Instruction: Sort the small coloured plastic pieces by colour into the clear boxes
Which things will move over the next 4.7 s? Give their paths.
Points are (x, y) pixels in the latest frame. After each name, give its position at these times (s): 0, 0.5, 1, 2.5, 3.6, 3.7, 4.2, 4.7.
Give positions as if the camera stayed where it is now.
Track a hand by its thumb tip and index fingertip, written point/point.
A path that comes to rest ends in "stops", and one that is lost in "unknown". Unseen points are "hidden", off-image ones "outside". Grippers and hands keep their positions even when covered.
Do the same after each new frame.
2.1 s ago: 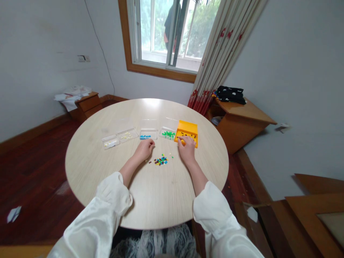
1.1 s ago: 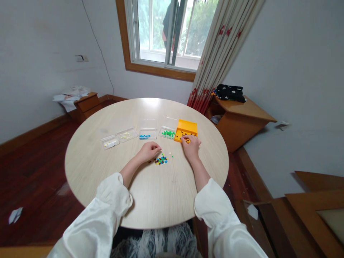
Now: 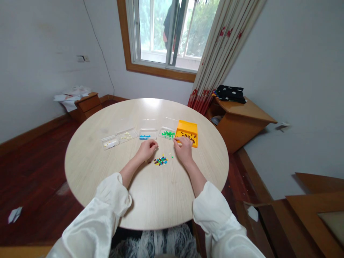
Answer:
left hand: (158, 146)/(157, 148) (162, 145)/(156, 145) (162, 146)/(156, 145) (154, 142)/(152, 144) (148, 164)/(148, 160) (148, 163)/(148, 162) (137, 140)/(136, 140) (127, 130)/(127, 131)
right hand: (175, 140)/(172, 141) (160, 147)/(158, 147) (161, 147)/(160, 149) (172, 142)/(169, 142) (167, 151)/(164, 152) (167, 151)/(164, 152) (165, 152)/(163, 152) (164, 152)/(162, 153)

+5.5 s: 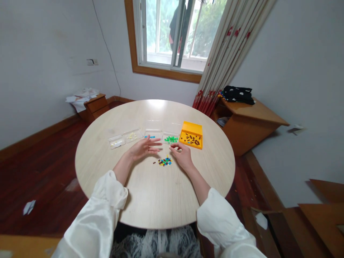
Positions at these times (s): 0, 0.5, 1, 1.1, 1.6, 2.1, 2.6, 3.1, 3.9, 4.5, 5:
small brown plastic piece: hidden hidden hidden hidden hidden hidden hidden (159, 163) (169, 147) (188, 138) hidden
left hand: (151, 134)/(159, 140) (155, 138)/(167, 148) (141, 130)/(154, 133) (130, 127)/(143, 127) (116, 127)/(132, 127) (116, 127)/(133, 126) (128, 125)/(137, 126) (158, 152)/(157, 151) (159, 164)/(161, 162) (160, 161)/(159, 161) (160, 156)/(159, 154)
right hand: (170, 147)/(170, 148) (169, 147)/(169, 147) (170, 147)/(171, 143) (169, 147)/(171, 143) (169, 148)/(170, 144) (165, 154)/(163, 154) (160, 165)/(158, 162) (161, 164)/(159, 164) (168, 149)/(168, 147) (187, 139)/(186, 138) (194, 139)/(193, 133)

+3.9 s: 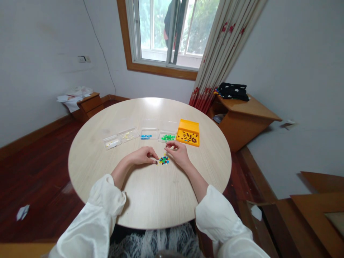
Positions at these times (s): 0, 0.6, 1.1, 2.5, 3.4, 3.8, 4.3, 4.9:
small brown plastic piece: (166, 146) (185, 136) hidden hidden hidden hidden hidden hidden
left hand: (157, 163)/(158, 161) (157, 160)/(156, 160) (157, 155)/(156, 153) (149, 141)/(146, 148) (156, 152)/(153, 155) (156, 152)/(150, 156) stops
right hand: (165, 148)/(165, 145) (184, 137)/(183, 136) (191, 137)/(190, 131) (153, 159)/(153, 161) (168, 143)/(167, 142) (192, 135)/(192, 132) (192, 141)/(186, 139) (191, 144)/(186, 145)

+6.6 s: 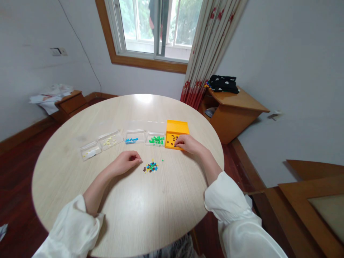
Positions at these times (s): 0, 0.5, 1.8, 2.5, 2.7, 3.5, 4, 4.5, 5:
small blue plastic piece: (176, 145) (175, 144) (141, 133) hidden hidden hidden hidden hidden hidden
left hand: (143, 161)/(139, 164) (142, 160)/(140, 164) (144, 160)/(142, 164) (144, 160)/(141, 164) (144, 160)/(141, 164) (143, 159)/(141, 163) (142, 158)/(143, 159) (143, 154)/(142, 153) (131, 144)/(130, 146)
right hand: (178, 145)/(174, 147) (177, 145)/(174, 147) (143, 133)/(139, 133) (184, 150)/(181, 150) (183, 151)/(181, 152) (181, 156)/(179, 159) (182, 154)/(179, 156) (182, 148)/(179, 149) (159, 147)/(156, 150)

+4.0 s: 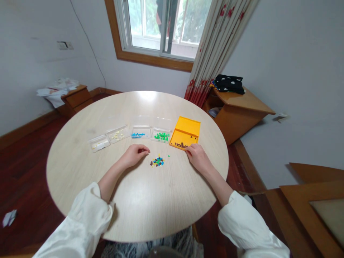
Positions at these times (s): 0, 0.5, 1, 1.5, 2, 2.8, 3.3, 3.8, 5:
small yellow plastic piece: hidden hidden hidden hidden (159, 155) (157, 146) (155, 148) (118, 134) hidden
left hand: (149, 153)/(149, 154) (150, 149)/(148, 148) (138, 139)/(137, 141) (95, 137)/(97, 136) (95, 144)/(95, 142) (153, 148)/(156, 147) (153, 148)/(154, 149) (118, 135)/(118, 137) (102, 136)/(104, 136)
right hand: (187, 151)/(184, 153) (187, 146)/(184, 146) (165, 143)/(162, 145) (163, 152)/(159, 153) (161, 155)/(159, 157) (158, 145)/(157, 147) (156, 146)/(155, 151) (156, 159)/(154, 160) (159, 151)/(157, 150)

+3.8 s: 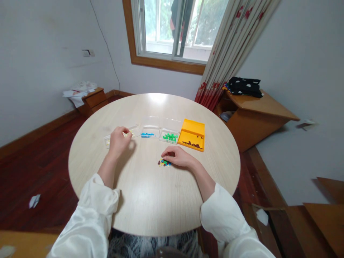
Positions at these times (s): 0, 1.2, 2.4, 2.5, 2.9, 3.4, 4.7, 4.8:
small brown plastic piece: (159, 163) (159, 163) (160, 162) (160, 162) (160, 160) (157, 158) (159, 148) (159, 147)
left hand: (129, 134)/(130, 135) (116, 133)/(117, 133) (161, 166)/(160, 161) (161, 165)/(160, 161) (160, 164)/(160, 162) (158, 161)/(158, 161) (160, 149)/(158, 148) (160, 149)/(158, 148)
right hand: (164, 159)/(162, 159) (167, 151)/(165, 150) (191, 136)/(189, 134) (191, 136)/(189, 133) (189, 136)/(187, 134) (188, 137)/(185, 135) (164, 147)/(160, 145) (160, 149)/(156, 147)

